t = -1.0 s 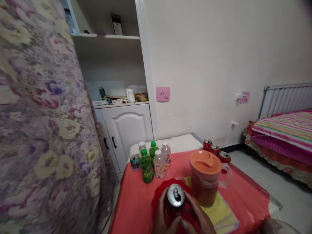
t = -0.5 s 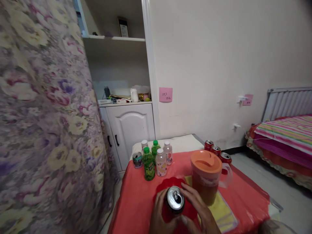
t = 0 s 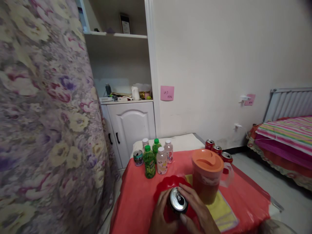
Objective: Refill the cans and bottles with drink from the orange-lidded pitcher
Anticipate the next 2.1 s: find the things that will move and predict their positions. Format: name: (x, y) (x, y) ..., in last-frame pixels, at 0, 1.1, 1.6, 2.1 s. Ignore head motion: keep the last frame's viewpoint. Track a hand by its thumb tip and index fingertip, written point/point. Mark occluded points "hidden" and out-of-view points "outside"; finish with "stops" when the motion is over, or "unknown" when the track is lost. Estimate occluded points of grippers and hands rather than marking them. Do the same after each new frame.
red cola can with black rim: (177, 203) (167, 193) (168, 190) (168, 191)
left hand: (177, 218)/(175, 191) (171, 203)/(161, 185) (172, 202)/(163, 184) (173, 201)/(164, 183)
right hand: (182, 217)/(178, 190) (231, 175)/(228, 169) (226, 164)/(222, 171) (229, 166)/(228, 175)

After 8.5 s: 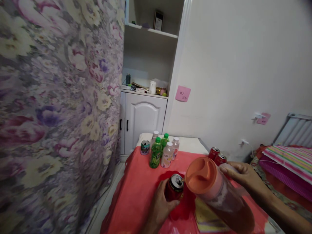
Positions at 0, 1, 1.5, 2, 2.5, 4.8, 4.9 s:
red cola can with black rim: (175, 187) (175, 187) (175, 187) (175, 187) (175, 187) (173, 185) (170, 183)
orange-lidded pitcher: (217, 193) (218, 193) (218, 194) (218, 193) (218, 194) hidden (212, 197)
left hand: (175, 203)/(171, 179) (175, 203)/(171, 179) (175, 204)/(171, 179) (175, 204)/(171, 179) (175, 204)/(171, 179) (177, 199)/(171, 176) (175, 196)/(169, 175)

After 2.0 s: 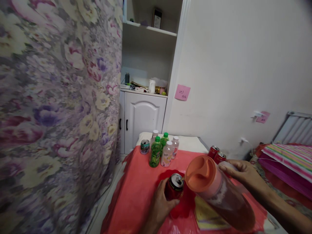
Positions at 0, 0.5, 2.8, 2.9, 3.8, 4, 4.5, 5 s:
red cola can with black rim: (175, 186) (175, 186) (173, 184) (170, 182) (174, 184) (174, 185) (176, 186) (178, 186)
orange-lidded pitcher: (217, 192) (218, 192) hidden (212, 196) (211, 173) stops
left hand: (175, 202)/(170, 178) (175, 202)/(171, 178) (177, 198)/(171, 175) (175, 195)/(169, 174) (177, 194)/(170, 176) (177, 194)/(170, 177) (179, 196)/(172, 177) (181, 197)/(173, 177)

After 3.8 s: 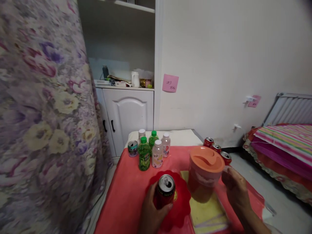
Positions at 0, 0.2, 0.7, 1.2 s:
right hand: (227, 168)/(224, 174) (229, 170)/(226, 178) (234, 193)/(233, 183) (179, 225)/(180, 198)

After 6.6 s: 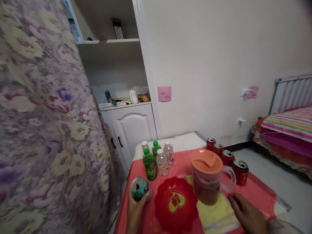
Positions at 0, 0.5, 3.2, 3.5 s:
orange-lidded pitcher: (207, 176) (207, 176) (206, 198) (200, 204)
teal can: (140, 190) (158, 191) (167, 198) (167, 200)
left hand: (148, 190)/(138, 183) (161, 197)/(155, 183) (173, 211)/(166, 187) (176, 211)/(167, 189)
right hand: (231, 199)/(229, 199) (231, 199)/(230, 199) (222, 177)/(222, 183) (212, 183)/(223, 193)

